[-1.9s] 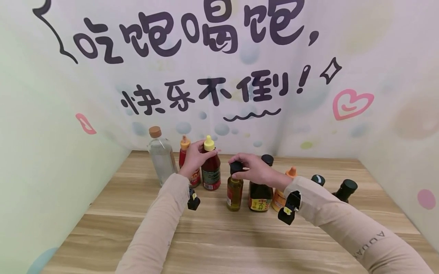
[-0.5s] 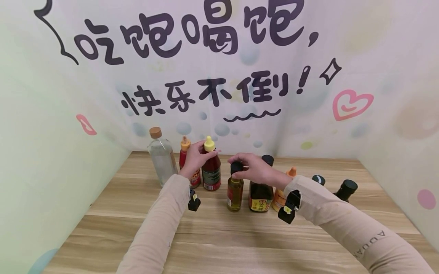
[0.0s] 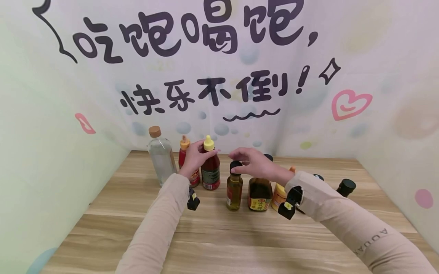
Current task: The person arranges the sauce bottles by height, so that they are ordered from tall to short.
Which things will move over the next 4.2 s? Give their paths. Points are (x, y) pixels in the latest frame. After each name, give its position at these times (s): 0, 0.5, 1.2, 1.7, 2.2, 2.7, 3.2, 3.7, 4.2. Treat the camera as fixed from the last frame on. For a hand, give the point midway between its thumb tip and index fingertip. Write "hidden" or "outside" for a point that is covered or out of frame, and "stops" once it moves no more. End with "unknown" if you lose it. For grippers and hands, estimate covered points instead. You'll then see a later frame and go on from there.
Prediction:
right hand: (229, 163) (230, 159) (237, 153) (242, 151) (253, 148) (258, 160) stops

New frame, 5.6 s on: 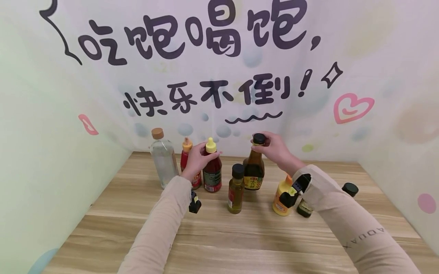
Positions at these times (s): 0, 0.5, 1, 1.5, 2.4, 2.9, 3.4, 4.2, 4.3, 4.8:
dark sauce bottle with yellow label: (254, 165) (245, 162) (240, 161) (238, 161) (235, 163) (236, 163) (239, 161) stops
right hand: (252, 142) (242, 142) (237, 144) (234, 145) (231, 147) (234, 143) (246, 134) (277, 140) (280, 143) (285, 159)

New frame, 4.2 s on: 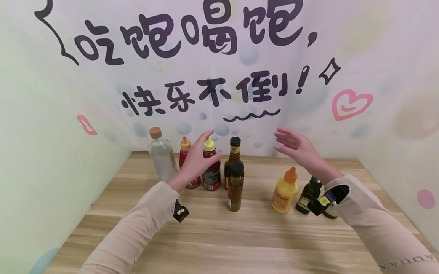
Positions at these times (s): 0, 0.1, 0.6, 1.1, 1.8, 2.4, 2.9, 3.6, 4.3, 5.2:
slim oil bottle with black cap and red label: (235, 189) (235, 189) (235, 189) (235, 189) (235, 189) (236, 190) (244, 188) (252, 181) (254, 173) (255, 171)
yellow squeeze bottle with orange cap: (285, 191) (285, 191) (285, 191) (285, 191) (290, 193) (291, 193) (293, 193) (295, 192) (294, 189) (293, 187)
left hand: (217, 141) (221, 143) (239, 158) (242, 168) (241, 173) (243, 174) (251, 171) (260, 165) (261, 158) (262, 156)
right hand: (274, 137) (277, 140) (283, 156) (283, 169) (284, 173) stops

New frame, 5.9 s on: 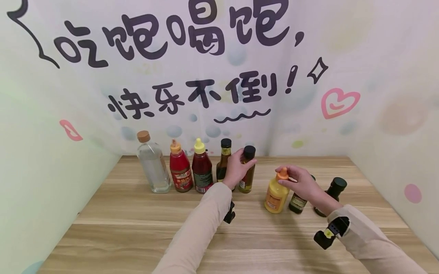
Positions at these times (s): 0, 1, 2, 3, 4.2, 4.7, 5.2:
yellow squeeze bottle with orange cap: (276, 192) (270, 183) (267, 174) stops
left hand: (254, 157) (254, 157) (254, 157) (254, 158) (256, 146) (280, 147) (309, 165)
right hand: (276, 176) (270, 166) (266, 158) (266, 158) (288, 146) (315, 146) (334, 160)

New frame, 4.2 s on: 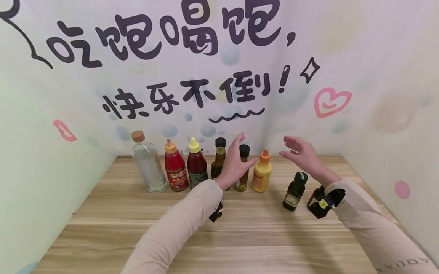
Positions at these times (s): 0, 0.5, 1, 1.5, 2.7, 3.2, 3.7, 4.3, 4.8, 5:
small dark green bottle with shiny cap: (295, 192) (295, 192) (295, 192) (295, 192) (296, 193) (294, 186) (289, 179) (284, 176) stops
small round dark bottle with white label: (319, 198) (319, 198) (319, 198) (319, 198) (329, 191) (329, 192) (329, 190) (332, 189) stops
left hand: (250, 145) (273, 146) (301, 162) (307, 177) (305, 179) (301, 172) (295, 166) (290, 164) stops
right hand: (281, 144) (307, 144) (326, 158) (326, 174) (324, 179) stops

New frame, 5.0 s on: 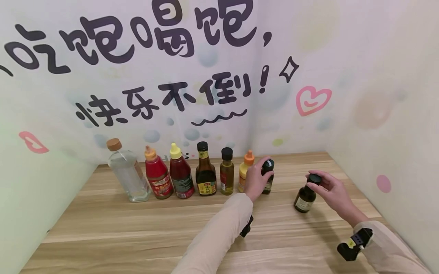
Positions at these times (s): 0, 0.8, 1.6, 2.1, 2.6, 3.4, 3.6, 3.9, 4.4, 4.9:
small round dark bottle with white label: (306, 195) (306, 194) (305, 194) (302, 190) (296, 180) (285, 176) stops
right hand: (307, 178) (307, 177) (306, 177) (303, 171) (295, 161) (284, 158) stops

